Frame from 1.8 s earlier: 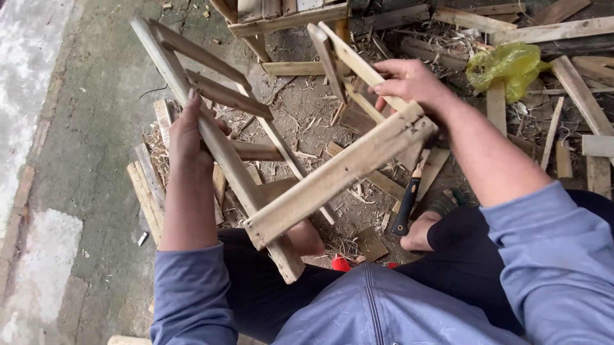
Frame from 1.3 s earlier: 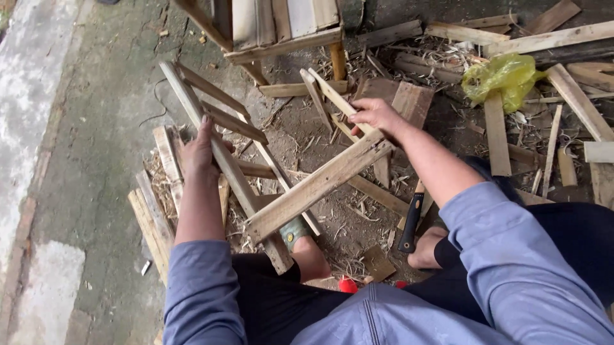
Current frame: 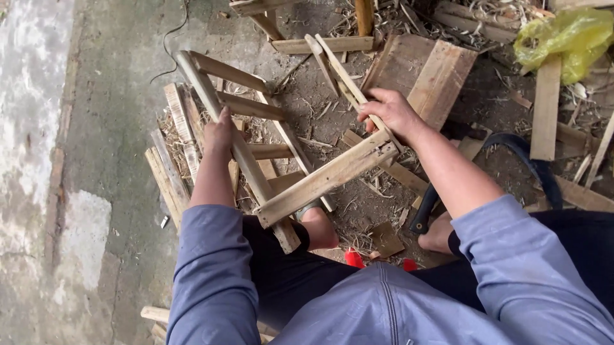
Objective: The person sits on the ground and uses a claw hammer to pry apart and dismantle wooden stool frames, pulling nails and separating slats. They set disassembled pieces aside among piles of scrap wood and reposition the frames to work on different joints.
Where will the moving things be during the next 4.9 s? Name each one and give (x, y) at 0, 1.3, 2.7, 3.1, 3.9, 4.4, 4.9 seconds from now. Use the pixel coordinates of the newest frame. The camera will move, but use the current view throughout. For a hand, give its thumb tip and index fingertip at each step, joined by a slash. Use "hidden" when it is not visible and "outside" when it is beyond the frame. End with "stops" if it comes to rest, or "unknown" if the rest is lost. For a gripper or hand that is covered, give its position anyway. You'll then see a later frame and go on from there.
ladder-like wooden chair back frame with side rail: (254, 151) (280, 136) (263, 157) (244, 104) (248, 107) (225, 115) (237, 103)
small four-slat wooden frame: (347, 86) (409, 75) (449, 134) (495, 112) (449, 96) (385, 71) (379, 71)
left hand: (232, 107)/(232, 127) (389, 161)/(373, 152) (228, 95)/(236, 101) (219, 91)/(207, 86) (251, 126)/(241, 126) (196, 129)/(193, 128) (212, 128)/(193, 118)
right hand: (362, 106)/(358, 97) (424, 91)/(416, 69) (481, 165)/(472, 134) (521, 142)/(517, 116) (465, 118)/(468, 94) (394, 87)/(393, 65) (381, 82)/(383, 59)

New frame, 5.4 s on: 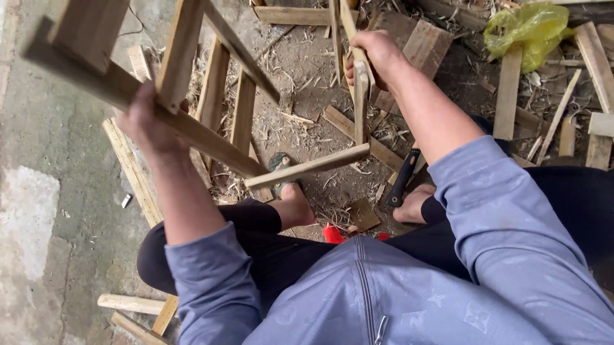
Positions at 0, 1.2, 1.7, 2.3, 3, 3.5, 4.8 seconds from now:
ladder-like wooden chair back frame with side rail: (200, 96) (227, 143) (222, 146) (243, 145) (216, 143) (248, 148) (293, 164)
small four-slat wooden frame: (353, 58) (332, 94) (346, 98) (353, 112) (341, 108) (354, 108) (362, 122)
left hand: (150, 84)/(149, 92) (160, 67)/(176, 75) (152, 71)/(167, 80) (185, 63)/(180, 83) (275, 128)/(270, 84) (344, 165)/(334, 129) (358, 112)/(361, 111)
right hand: (355, 45)/(345, 54) (310, 31)/(297, 61) (329, 68)/(317, 62) (341, 83)/(335, 80) (346, 114)/(340, 81) (376, 159)/(378, 123) (389, 155)/(385, 121)

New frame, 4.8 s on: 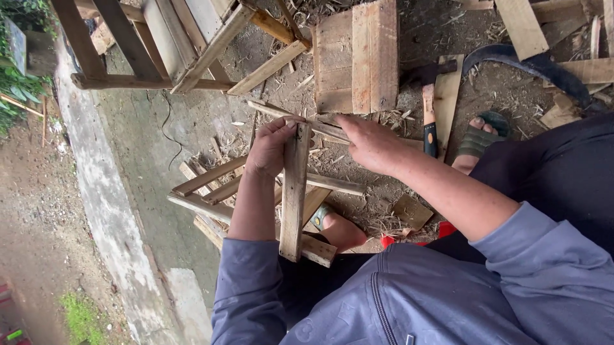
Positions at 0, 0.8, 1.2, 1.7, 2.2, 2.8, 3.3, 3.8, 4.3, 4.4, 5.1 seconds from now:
ladder-like wooden chair back frame with side rail: (269, 196) (275, 190) (287, 180) (280, 173) (275, 172) (270, 177) (265, 175) (257, 178) stops
small four-slat wooden frame: (312, 127) (310, 122) (322, 124) (321, 120) (350, 79) (335, 95) stops
claw hammer: (429, 117) (429, 117) (429, 117) (429, 117) (429, 117) (429, 117) (453, 90) (420, 150) (412, 170) (406, 178) (414, 147)
left hand: (296, 125)/(302, 121) (303, 131)/(305, 137) (300, 130)/(311, 130) (294, 134)/(302, 128) (304, 147)/(304, 138) (307, 150)/(313, 143) (305, 146)/(315, 139) (321, 165)/(304, 146) (320, 164)/(306, 156) stops
right hand: (354, 140)/(333, 113) (348, 146)/(334, 127) (350, 149)/(339, 137) (343, 146)/(334, 128) (384, 67)/(384, 52) (427, 128)/(445, 134) (438, 103)/(452, 99) (415, 184)/(394, 156) (407, 183)/(405, 172) (402, 191)/(409, 190) (405, 159)/(410, 160)

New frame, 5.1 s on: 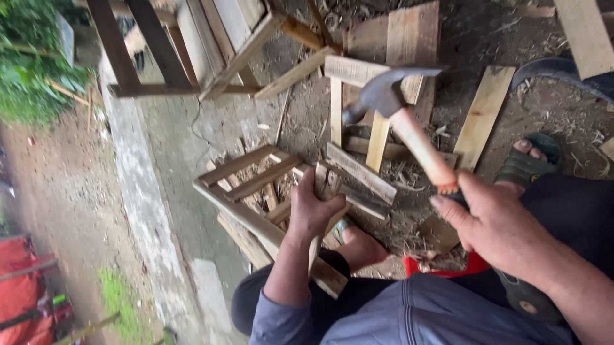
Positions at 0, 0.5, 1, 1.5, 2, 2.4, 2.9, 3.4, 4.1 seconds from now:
ladder-like wooden chair back frame with side rail: (278, 203) (281, 204) (280, 202) (283, 199) (286, 195) (279, 201) (273, 204) (270, 204) (274, 215)
small four-slat wooden frame: (361, 123) (361, 123) (361, 123) (361, 123) (361, 123) (361, 123) (362, 125) (349, 134) (343, 156)
claw hammer: (449, 190) (430, 216) (444, 200) (442, 201) (430, 216) (476, 120) (436, 59) (413, 98) (391, 152)
left hand: (342, 198)/(330, 184) (337, 203)/(332, 183) (338, 202)/(331, 182) (338, 201)/(331, 176) (337, 199)/(329, 183) (330, 167)/(332, 165) (344, 174)/(345, 165) (345, 173)/(347, 157) (343, 174)/(343, 161)
right hand: (439, 205)/(445, 206) (424, 234)/(424, 234) (436, 222)/(441, 218) (433, 220)/(434, 213) (425, 232)/(427, 231) (456, 134)/(465, 140) (420, 73)/(429, 68) (405, 116)/(409, 107) (387, 177)/(391, 159)

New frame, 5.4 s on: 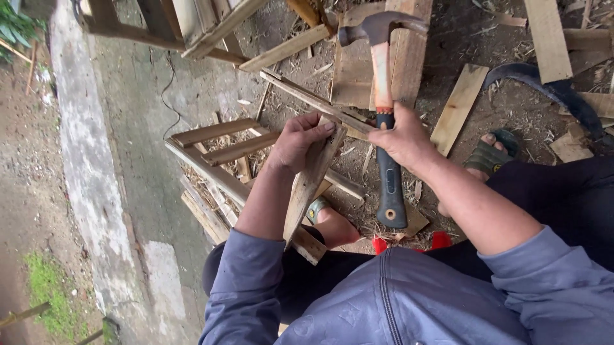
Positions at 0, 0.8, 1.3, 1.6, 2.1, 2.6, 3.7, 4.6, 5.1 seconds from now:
ladder-like wooden chair back frame with side rail: (261, 174) (279, 174) (283, 170) (283, 169) (285, 172) (286, 172) (246, 183) (251, 189) (259, 190)
small four-slat wooden frame: (321, 107) (326, 102) (331, 99) (330, 99) (332, 100) (334, 101) (317, 115) (320, 118) (330, 117)
left hand: (332, 126)/(333, 124) (338, 119)/(332, 123) (329, 115)/(328, 120) (327, 116)/(325, 123) (327, 118)/(325, 117) (326, 120)/(325, 119) (321, 105)/(325, 106) (339, 124)/(342, 102) (341, 120)/(348, 104)
right hand: (363, 134)/(376, 125) (364, 132)/(372, 124) (366, 133)/(375, 123) (364, 135)/(375, 125) (368, 134)/(377, 123) (367, 135)/(379, 126) (377, 139)/(388, 127) stops

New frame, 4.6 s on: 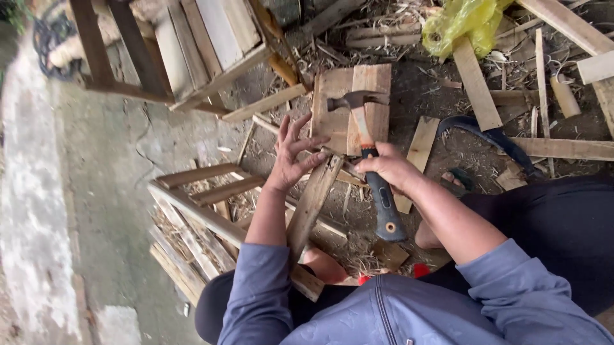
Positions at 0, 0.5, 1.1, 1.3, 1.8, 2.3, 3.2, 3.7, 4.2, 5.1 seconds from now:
ladder-like wooden chair back frame with side rail: (249, 216) (256, 217) (264, 217) (268, 218) (270, 218) (270, 218) (261, 217) (255, 218) (257, 218) (229, 231)
claw hammer: (369, 153) (370, 155) (365, 153) (365, 154) (368, 152) (368, 151) (370, 151) (370, 152) (369, 150) (420, 203)
left hand: (329, 156)/(330, 139) (329, 154)/(334, 141) (342, 166)/(337, 160) (337, 161)/(337, 157) (338, 164)/(339, 158) (341, 164)/(340, 157) (339, 157)/(336, 148) (334, 154)/(334, 152) (332, 151)/(335, 150) (327, 153)/(328, 150)
right hand: (358, 171)/(365, 159) (359, 169)/(364, 159) (356, 169)/(360, 161) (356, 169)/(361, 161) (360, 170)/(363, 162) (360, 169)/(364, 159) (361, 170)/(365, 160) (362, 169)/(365, 158) (363, 166)/(365, 155) (420, 217)/(424, 213)

